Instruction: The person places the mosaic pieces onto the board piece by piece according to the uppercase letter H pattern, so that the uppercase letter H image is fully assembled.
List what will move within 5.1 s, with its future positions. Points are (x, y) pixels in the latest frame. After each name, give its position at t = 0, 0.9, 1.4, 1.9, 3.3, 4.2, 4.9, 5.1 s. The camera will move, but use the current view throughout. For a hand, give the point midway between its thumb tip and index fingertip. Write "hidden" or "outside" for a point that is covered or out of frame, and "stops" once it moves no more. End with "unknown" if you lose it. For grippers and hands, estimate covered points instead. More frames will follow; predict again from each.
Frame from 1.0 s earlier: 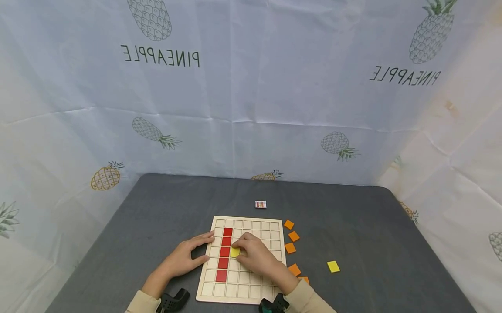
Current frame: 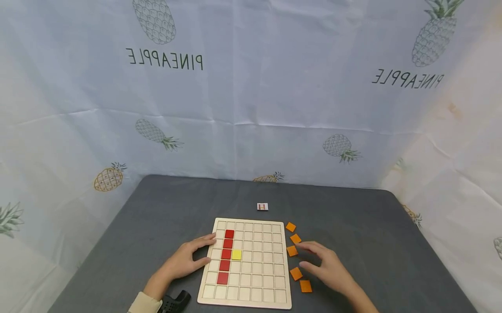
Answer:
yellow square tile: (335, 270) (334, 270) (333, 270) (314, 266) (247, 255) stops
right hand: (298, 256) (336, 275) (334, 274) (312, 269) (246, 258) (277, 231) (292, 227) (291, 228)

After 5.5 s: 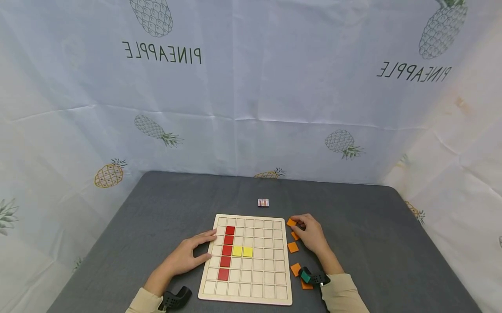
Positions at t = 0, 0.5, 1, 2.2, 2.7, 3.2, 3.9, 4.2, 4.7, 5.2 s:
orange square tile: (291, 223) (284, 224) (266, 230) (258, 232) stops
orange square tile: (295, 236) (295, 236) (295, 236) (295, 236) (295, 236) (297, 235) (277, 238) (267, 239) (259, 242) (259, 241)
right hand: (292, 226) (283, 227) (264, 231) (264, 230) (290, 232) (295, 237) (274, 241) (264, 242) (256, 245) (257, 245)

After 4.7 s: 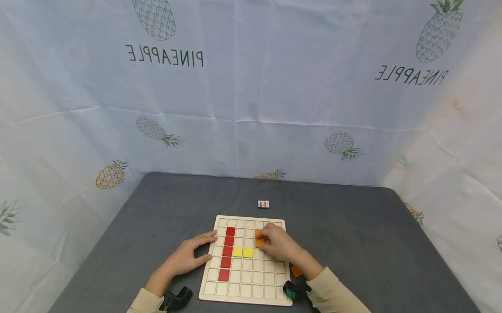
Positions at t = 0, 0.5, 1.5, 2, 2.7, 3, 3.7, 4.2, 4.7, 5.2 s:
orange square tile: hidden hidden (293, 248) (293, 247) (273, 251) (263, 251) (259, 253) stops
right hand: (257, 246) (257, 245) (291, 250) (290, 249) (269, 253) (260, 255) (257, 256) (271, 246) (289, 261) (295, 273)

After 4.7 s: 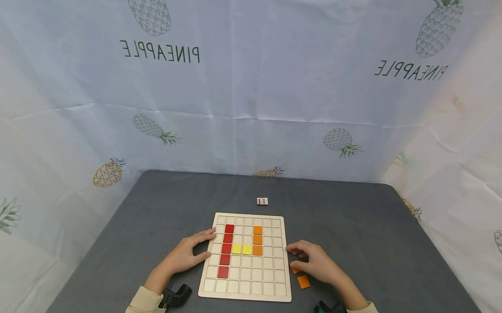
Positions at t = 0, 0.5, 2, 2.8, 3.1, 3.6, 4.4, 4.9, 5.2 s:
orange square tile: (296, 270) (295, 267) (271, 262) (258, 261) stops
right hand: (288, 259) (293, 270) (269, 266) (255, 266) (255, 266) (257, 264) (290, 275) (301, 289) (301, 288)

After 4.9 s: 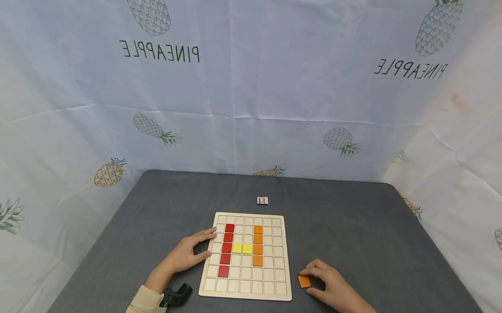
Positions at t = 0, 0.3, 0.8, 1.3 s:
orange square tile: (304, 282) (304, 281) (287, 276) (262, 274)
right hand: (302, 288) (302, 287) (284, 281) (262, 280)

